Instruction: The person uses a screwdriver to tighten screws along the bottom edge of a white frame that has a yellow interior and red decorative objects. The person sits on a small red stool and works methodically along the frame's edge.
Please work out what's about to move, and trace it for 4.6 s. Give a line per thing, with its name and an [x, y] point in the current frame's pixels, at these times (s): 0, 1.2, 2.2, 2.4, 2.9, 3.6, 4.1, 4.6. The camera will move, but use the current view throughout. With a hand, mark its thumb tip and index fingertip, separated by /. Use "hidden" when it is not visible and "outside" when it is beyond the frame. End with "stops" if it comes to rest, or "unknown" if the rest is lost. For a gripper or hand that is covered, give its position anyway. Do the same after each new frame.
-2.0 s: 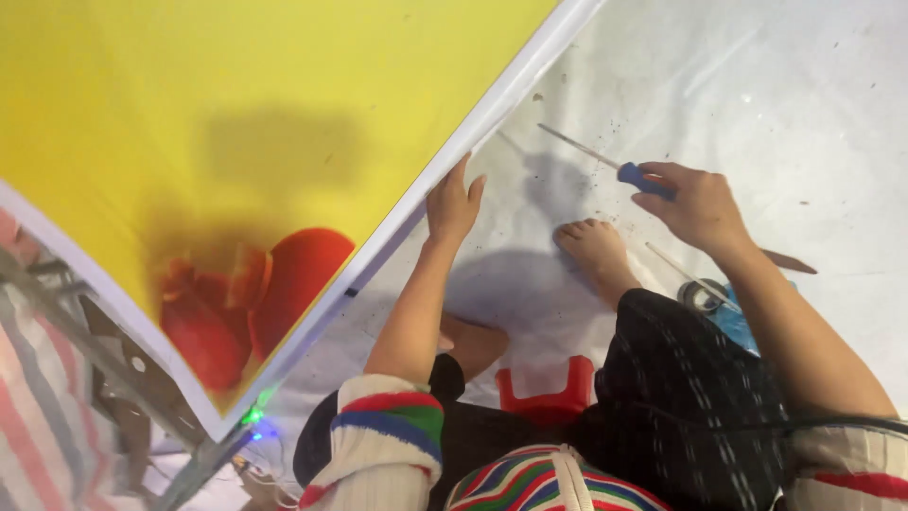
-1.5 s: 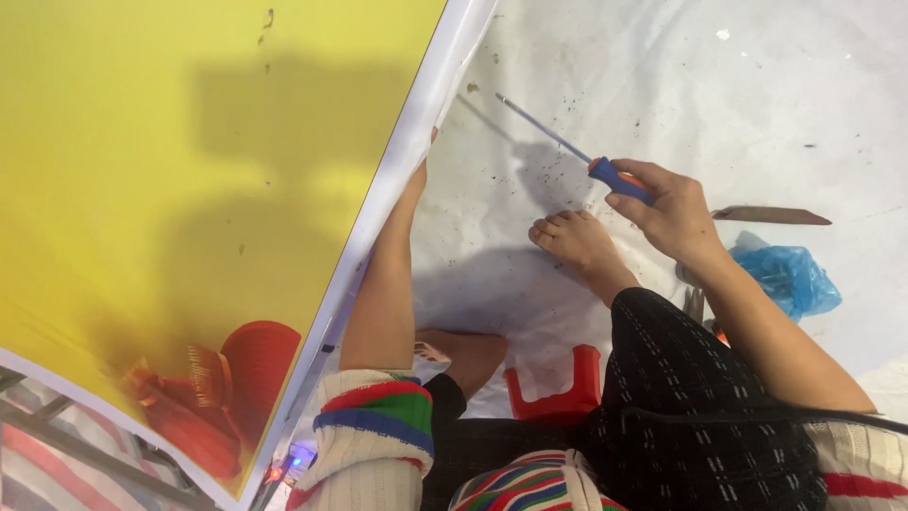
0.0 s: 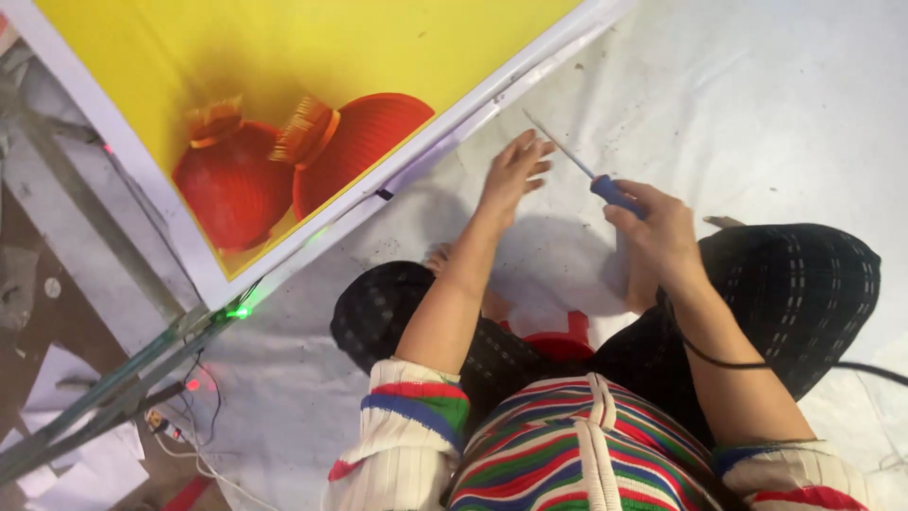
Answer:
blue-handled screwdriver: [597, 182] [576, 194] [567, 199] [570, 198] [569, 199] [575, 190] stops
left hand: [539, 141]/[531, 132] [559, 165]/[561, 155] [552, 170]/[553, 160] [555, 166]/[556, 157] [554, 166]/[554, 158] [575, 184]/[586, 188] [580, 184]/[587, 185] [599, 193]/[596, 197]
right hand: [604, 204]/[618, 182] [583, 218]/[591, 199] [572, 225]/[579, 205] [574, 224]/[581, 203] [574, 223]/[581, 205] [588, 208]/[584, 200] [570, 230]/[587, 207] [577, 220]/[593, 198]

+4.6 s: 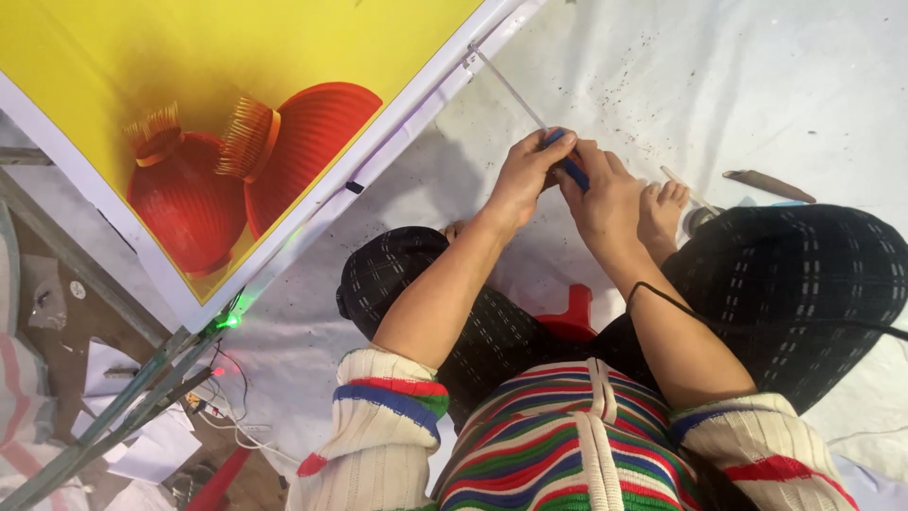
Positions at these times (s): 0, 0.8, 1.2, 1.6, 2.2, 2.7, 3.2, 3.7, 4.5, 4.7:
left hand: [577, 134]/[574, 136] [572, 129]/[572, 131] [572, 133]/[573, 133] [561, 134]/[561, 128] [563, 134]/[564, 127] [562, 128]/[563, 124] stops
right hand: [554, 169]/[569, 142] [565, 161]/[582, 132] [560, 165]/[561, 153] [549, 177]/[565, 144] [549, 169]/[555, 147] [549, 170]/[563, 142] [550, 168]/[563, 137] [550, 175]/[562, 137] [559, 152]/[573, 123] [560, 154]/[568, 134]

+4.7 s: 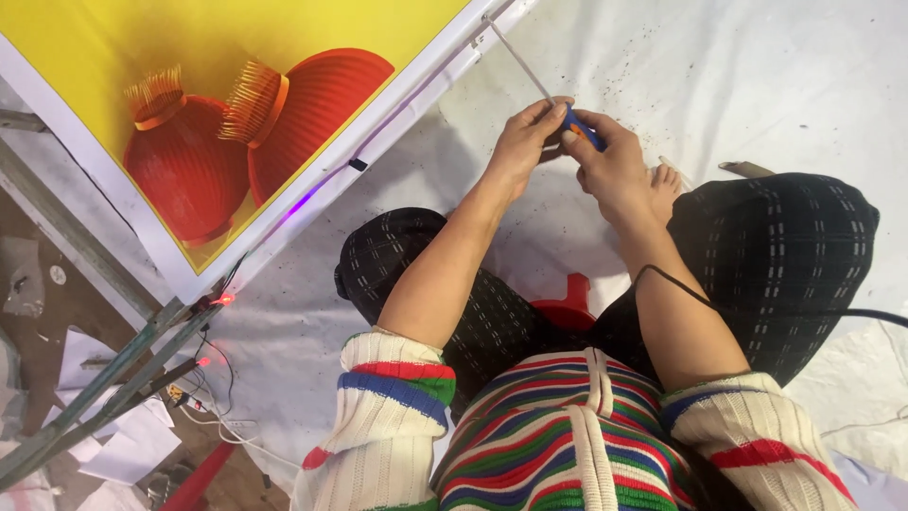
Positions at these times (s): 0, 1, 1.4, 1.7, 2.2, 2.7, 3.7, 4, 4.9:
blue-handled screwdriver: [558, 109] [557, 109] [549, 118] [543, 134] [545, 129] [542, 127] [542, 124] [542, 123] [549, 116]
left hand: [568, 103]/[573, 100] [566, 103]/[565, 103] [559, 112]/[560, 112] [552, 129]/[554, 131] [563, 127]/[556, 124] [556, 123]/[552, 121] [556, 121]/[552, 121] [558, 120]/[554, 120] [567, 108]/[570, 104]
right hand: [566, 131]/[573, 113] [558, 137]/[570, 112] [555, 147]/[565, 123] [552, 160]/[561, 139] [545, 160]/[561, 135] [539, 155]/[555, 129] [543, 154]/[559, 128] [542, 152]/[560, 128] [560, 146]/[560, 129]

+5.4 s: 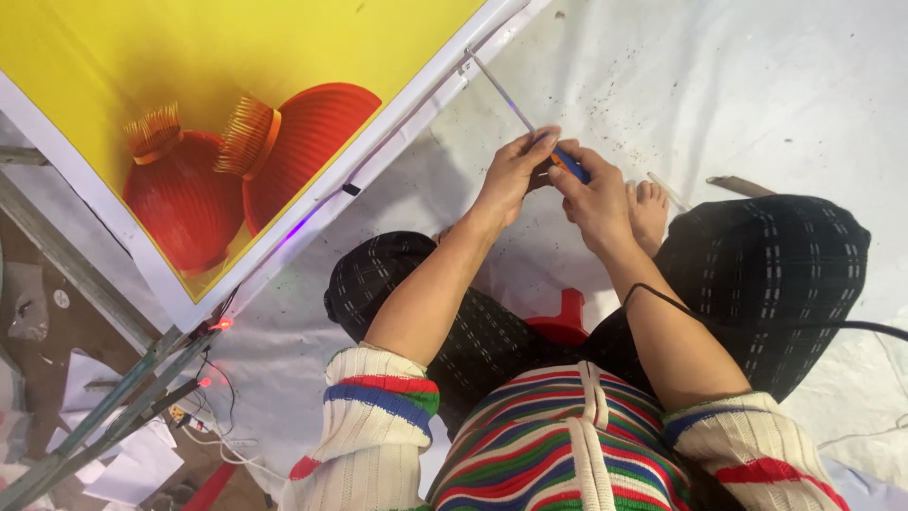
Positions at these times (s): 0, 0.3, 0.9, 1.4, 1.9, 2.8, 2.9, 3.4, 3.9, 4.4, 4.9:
blue-handled screwdriver: [541, 138] [542, 140] [543, 137] [542, 138] [539, 136] [539, 135] [540, 134] [539, 134] [535, 162] [511, 155] [512, 153]
left hand: [558, 134]/[559, 129] [560, 134]/[561, 128] [554, 137]/[558, 132] [554, 138]/[554, 132] [552, 134]/[552, 131] [552, 130]/[555, 130] [550, 129]/[552, 129] [547, 128]/[550, 134] [542, 157]/[544, 165] [519, 158]/[518, 162] [520, 153]/[517, 156]
right hand: [550, 168]/[556, 146] [550, 178]/[559, 148] [550, 168]/[562, 146] [546, 174]/[558, 146] [541, 170]/[554, 140] [549, 174]/[558, 141] [545, 164]/[556, 138] [544, 170]/[556, 139] [543, 190]/[552, 169] [515, 178]/[525, 163] [513, 175]/[522, 160]

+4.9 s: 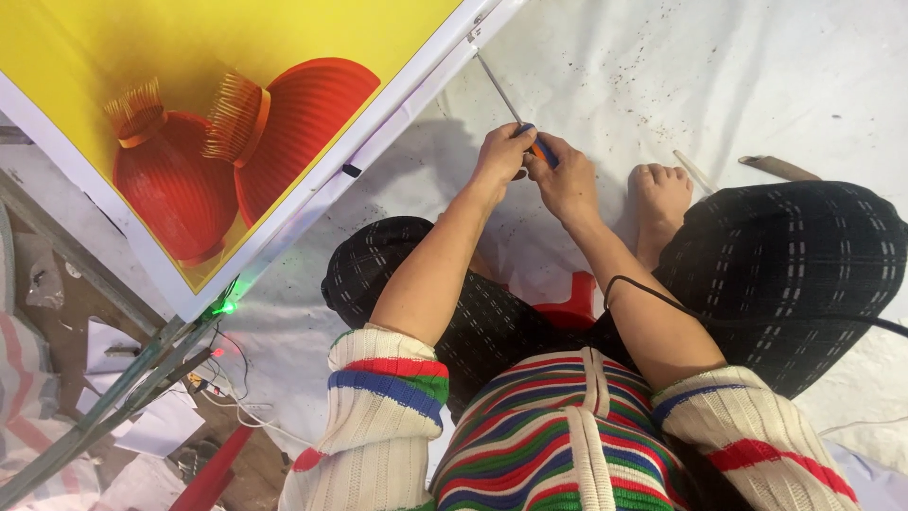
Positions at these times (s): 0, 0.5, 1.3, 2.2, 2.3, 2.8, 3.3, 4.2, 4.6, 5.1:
blue-handled screwdriver: [525, 129] [527, 129] [530, 126] [525, 134] [526, 133] [551, 144] [550, 129] [550, 132] [546, 133] [541, 138]
left hand: [535, 129]/[531, 131] [540, 132]/[533, 131] [537, 122]/[536, 129] [535, 132]/[532, 131] [536, 129]/[532, 130] [536, 97]/[547, 94] [526, 79]/[539, 73] [522, 79]/[538, 76] stops
right hand: [526, 156]/[536, 137] [530, 158]/[540, 135] [537, 161]/[547, 134] [537, 156]/[535, 150] [537, 153]/[536, 147] [557, 184]/[568, 158] [559, 168]/[564, 145] [559, 168]/[561, 147] [556, 168]/[560, 147] [545, 183]/[557, 153]

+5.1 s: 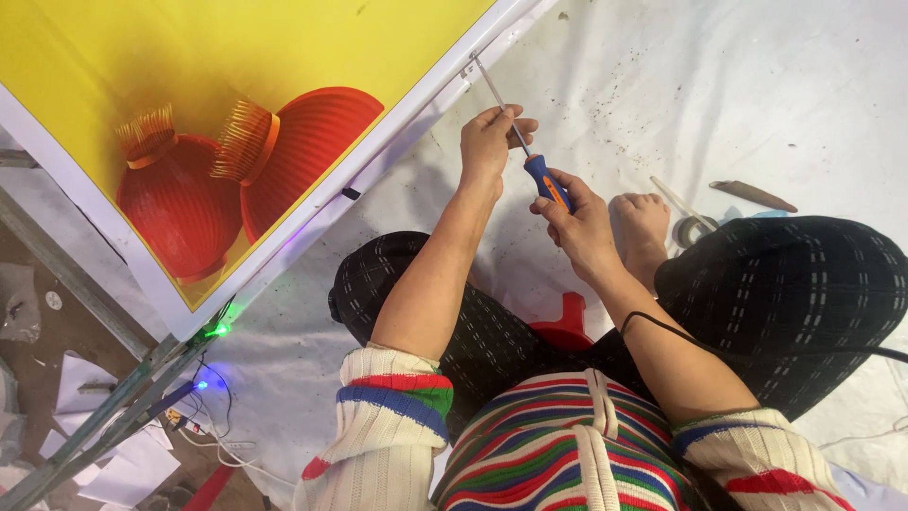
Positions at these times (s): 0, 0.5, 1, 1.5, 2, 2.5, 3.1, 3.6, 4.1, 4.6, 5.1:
blue-handled screwdriver: [532, 160] [535, 157] [557, 136] [561, 142] [554, 149] [551, 150] [540, 143] [505, 168] [444, 240] [471, 214] [465, 240]
left hand: [511, 113]/[523, 110] [511, 111]/[522, 106] [572, 140]/[569, 131] [574, 137]/[567, 131] [575, 140]/[562, 134] [571, 140]/[559, 126] [550, 182]/[535, 142] [422, 263]/[417, 221] [240, 232]/[237, 222] [228, 243]/[223, 232] [344, 170]/[338, 161]
right hand: [538, 200]/[547, 174] [539, 198]/[556, 165] [563, 164]/[592, 143] [574, 186]/[590, 148] [569, 179]/[582, 156] [575, 169]/[574, 157] [551, 187]/[561, 149] [526, 207]/[530, 170] [457, 279]/[457, 236] [489, 245]/[483, 212] [486, 267]/[477, 232]

